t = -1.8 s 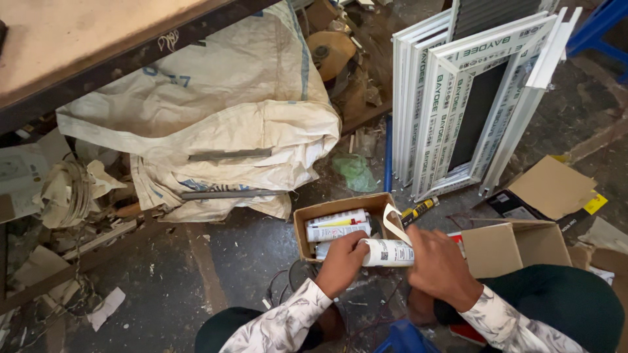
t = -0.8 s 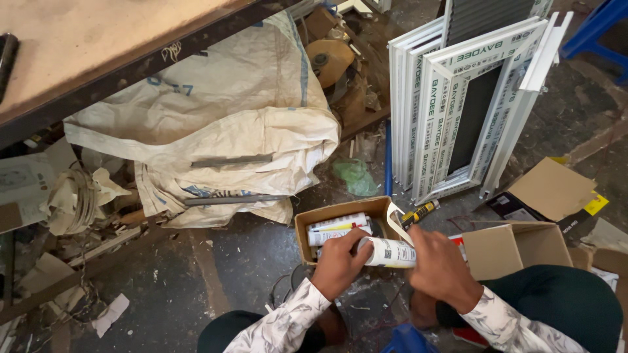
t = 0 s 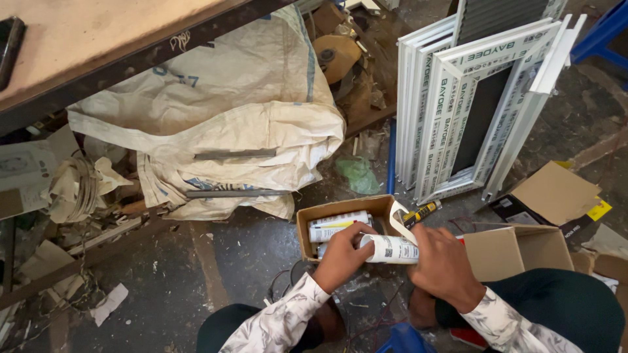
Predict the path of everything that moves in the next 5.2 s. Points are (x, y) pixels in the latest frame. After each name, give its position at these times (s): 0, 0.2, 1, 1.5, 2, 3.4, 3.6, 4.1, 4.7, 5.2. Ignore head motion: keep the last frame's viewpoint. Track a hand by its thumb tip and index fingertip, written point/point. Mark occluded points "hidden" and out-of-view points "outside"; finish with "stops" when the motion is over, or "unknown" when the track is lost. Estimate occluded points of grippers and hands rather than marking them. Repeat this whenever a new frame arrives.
white sealant cartridge: (404, 251) (405, 253) (407, 258) (418, 252) (416, 259) (416, 251) stops
strip of cream masking tape: (398, 225) (399, 225) (407, 236) (436, 217) (432, 222) (410, 228) (409, 227) (406, 228) (401, 230) (401, 229)
left hand: (374, 245)/(375, 237) (373, 253)/(371, 236) (377, 258)/(375, 247) (381, 279)/(385, 263) (383, 272)/(380, 280) (367, 276)/(379, 253) (379, 276)/(384, 258) (380, 278)/(382, 261) (379, 280)/(376, 269) (377, 279)/(375, 263)
right hand: (417, 261)/(418, 240) (421, 259)/(418, 241) (415, 262)/(412, 242) (400, 261)/(418, 239) (405, 253)/(406, 242) (421, 255)/(424, 242) (422, 255)/(423, 238) (423, 256)/(423, 239) (422, 262)/(420, 242) (419, 261)/(417, 239)

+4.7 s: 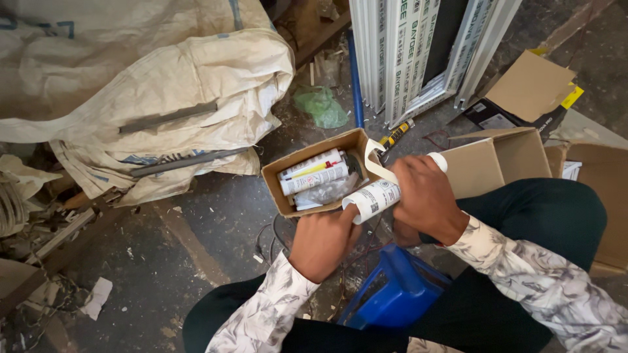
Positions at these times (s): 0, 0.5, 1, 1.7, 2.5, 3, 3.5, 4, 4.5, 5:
strip of cream masking tape: (374, 166) (373, 165) (372, 166) (391, 150) (393, 153) (391, 152) (381, 163) (380, 169) stops
left hand: (358, 227)/(353, 216) (356, 227)/(351, 211) (355, 226)/(353, 213) (352, 216)/(345, 213) (315, 191)/(326, 163) (333, 200)/(329, 164) (351, 210)/(350, 195) (354, 215)/(355, 200) (354, 218)/(351, 204) (331, 201)/(324, 196)

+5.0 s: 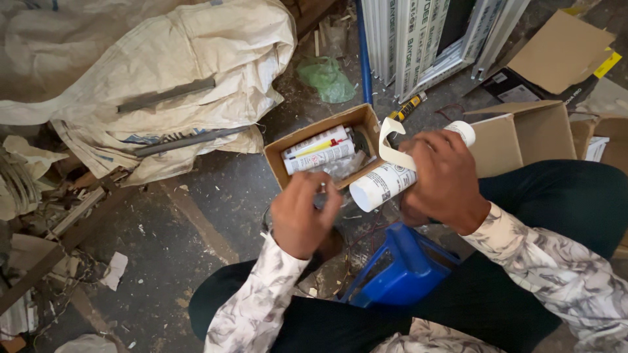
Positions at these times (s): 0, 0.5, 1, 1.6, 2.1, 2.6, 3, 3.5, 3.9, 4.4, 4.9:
white sealant cartridge: (411, 168) (397, 183) (401, 179) (407, 181) (397, 174) (398, 170) (404, 163) (403, 164) (400, 166) stops
strip of cream masking tape: (388, 152) (401, 140) (422, 141) (433, 141) (409, 137) (384, 163) (395, 143) (392, 136) stops
left hand: (334, 185)/(327, 179) (346, 179)/(339, 179) (355, 196)/(352, 166) (366, 213)/(369, 182) (382, 230)/(391, 212) (365, 226)/(362, 220) (372, 225)/(379, 204) (371, 215)/(378, 199) (369, 215)/(376, 200) (368, 213)/(374, 201) (362, 219)/(378, 199)
right hand: (414, 176)/(407, 151) (387, 197)/(400, 167) (385, 195)/(383, 156) (387, 212)/(393, 157) (383, 189)/(392, 151) (396, 179)/(386, 151) (409, 168)/(403, 138) (414, 168)/(406, 137) (408, 168)/(405, 142) (408, 168)/(406, 148) (406, 169)/(405, 149)

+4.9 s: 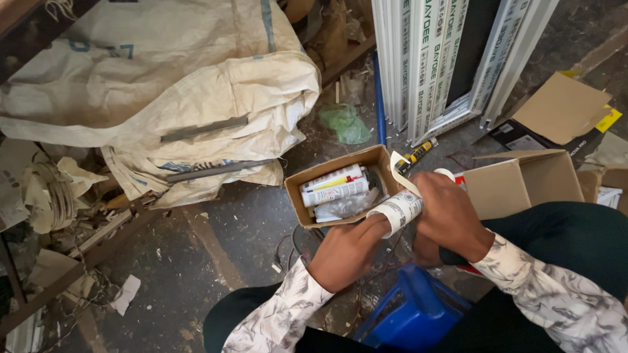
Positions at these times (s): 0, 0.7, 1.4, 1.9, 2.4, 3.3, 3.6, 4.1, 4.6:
strip of cream masking tape: (398, 176) (398, 178) (395, 181) (395, 180) (423, 160) (417, 167) (415, 165) stops
left hand: (372, 247)/(388, 228) (376, 248)/(388, 231) (387, 251)/(384, 242) (379, 247)/(385, 238) (350, 216)/(341, 199) (318, 189)/(319, 184) (323, 190)/(317, 177) (334, 194)/(337, 186) (337, 194)/(353, 197)
right hand: (415, 204)/(414, 186) (413, 207)/(414, 190) (419, 210)/(415, 194) (413, 211)/(416, 197) (412, 206)/(420, 184) (403, 215)/(416, 190) (403, 211)/(415, 188) stops

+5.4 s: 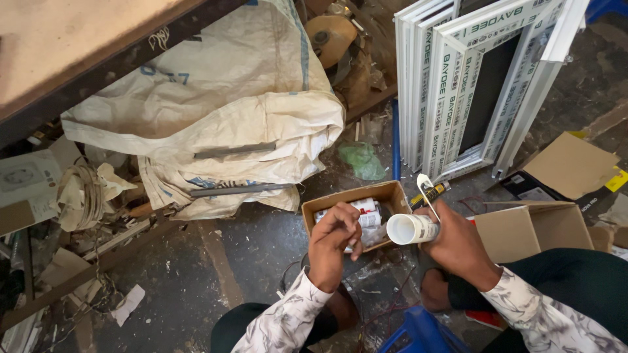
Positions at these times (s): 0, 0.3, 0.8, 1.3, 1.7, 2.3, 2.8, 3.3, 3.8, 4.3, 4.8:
white sealant cartridge: (419, 227) (419, 228) (417, 229) (417, 231) (414, 234) (411, 232) stops
strip of cream masking tape: (426, 197) (426, 198) (425, 198) (422, 201) (418, 204) (414, 205) (410, 207) stops
left hand: (350, 232)/(349, 228) (353, 238)/(354, 234) (378, 228)/(380, 221) (400, 255)/(398, 243) (400, 261)/(395, 250) (394, 252)/(380, 246) (385, 257)/(383, 245) (386, 255)/(386, 240) (383, 255)/(386, 240) (371, 253)/(381, 234) (372, 250)/(379, 234)

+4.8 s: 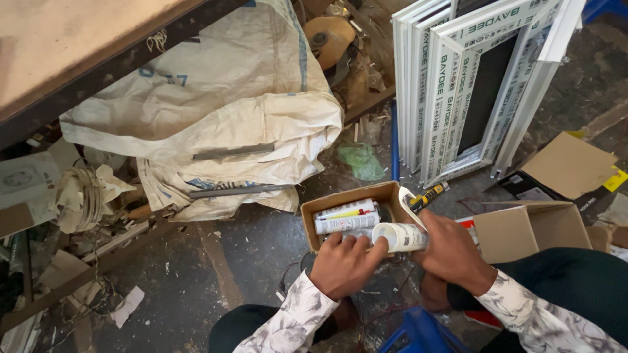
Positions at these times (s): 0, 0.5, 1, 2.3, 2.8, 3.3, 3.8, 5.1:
white sealant cartridge: (407, 237) (406, 238) (406, 237) (357, 213) (338, 238) (331, 240) (339, 249) (344, 246)
strip of cream masking tape: (407, 208) (405, 209) (405, 208) (412, 122) outside outside outside (403, 100)
left hand: (372, 255)/(379, 238) (374, 258)/(378, 248) (374, 258)/(373, 249) (359, 214)/(356, 207) (362, 225)/(343, 218) (362, 223)/(338, 215) (362, 237)/(346, 225) (358, 243)/(341, 230)
right hand: (417, 248)/(424, 227) (416, 248)/(421, 229) (417, 247)/(423, 227) (409, 124)/(372, 133) unknown

